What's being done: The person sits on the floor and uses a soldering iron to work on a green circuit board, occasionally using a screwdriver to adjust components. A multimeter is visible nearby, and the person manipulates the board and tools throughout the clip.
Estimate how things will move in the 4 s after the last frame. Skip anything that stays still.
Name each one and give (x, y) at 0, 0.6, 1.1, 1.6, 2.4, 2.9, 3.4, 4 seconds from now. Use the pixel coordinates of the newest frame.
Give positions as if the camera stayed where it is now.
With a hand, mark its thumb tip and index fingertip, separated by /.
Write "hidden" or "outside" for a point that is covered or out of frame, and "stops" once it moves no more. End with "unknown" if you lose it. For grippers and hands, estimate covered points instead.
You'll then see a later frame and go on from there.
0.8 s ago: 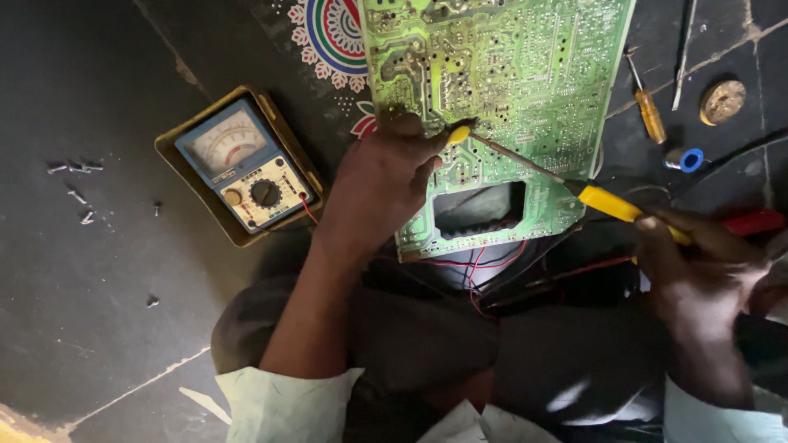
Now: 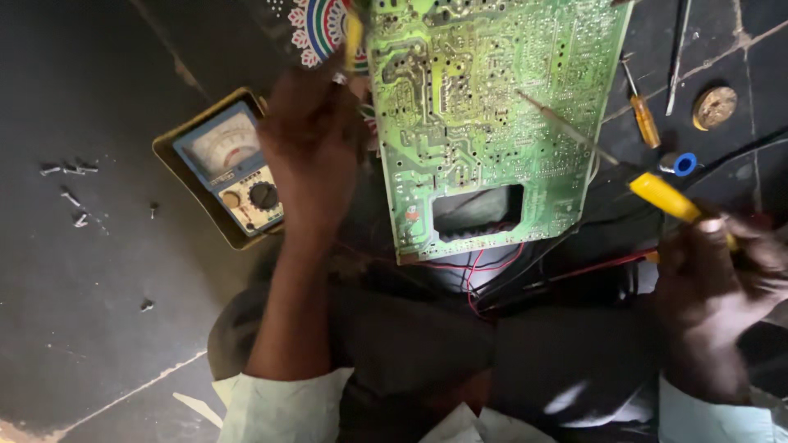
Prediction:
yellow-handled soldering iron: (655, 192) outside outside outside outside outside outside hidden
yellow toothbrush: (353, 37) (277, 69) (151, 69) (204, 88) (326, 129) stops
left hand: (361, 97)/(350, 66) (301, 80)/(270, 35) (185, 75)/(97, 49) (313, 92)/(298, 71) (550, 292)/(515, 257) outside (625, 379)/(625, 340) outside/(692, 432)
right hand: (711, 222)/(700, 229) outside outside outside outside unknown

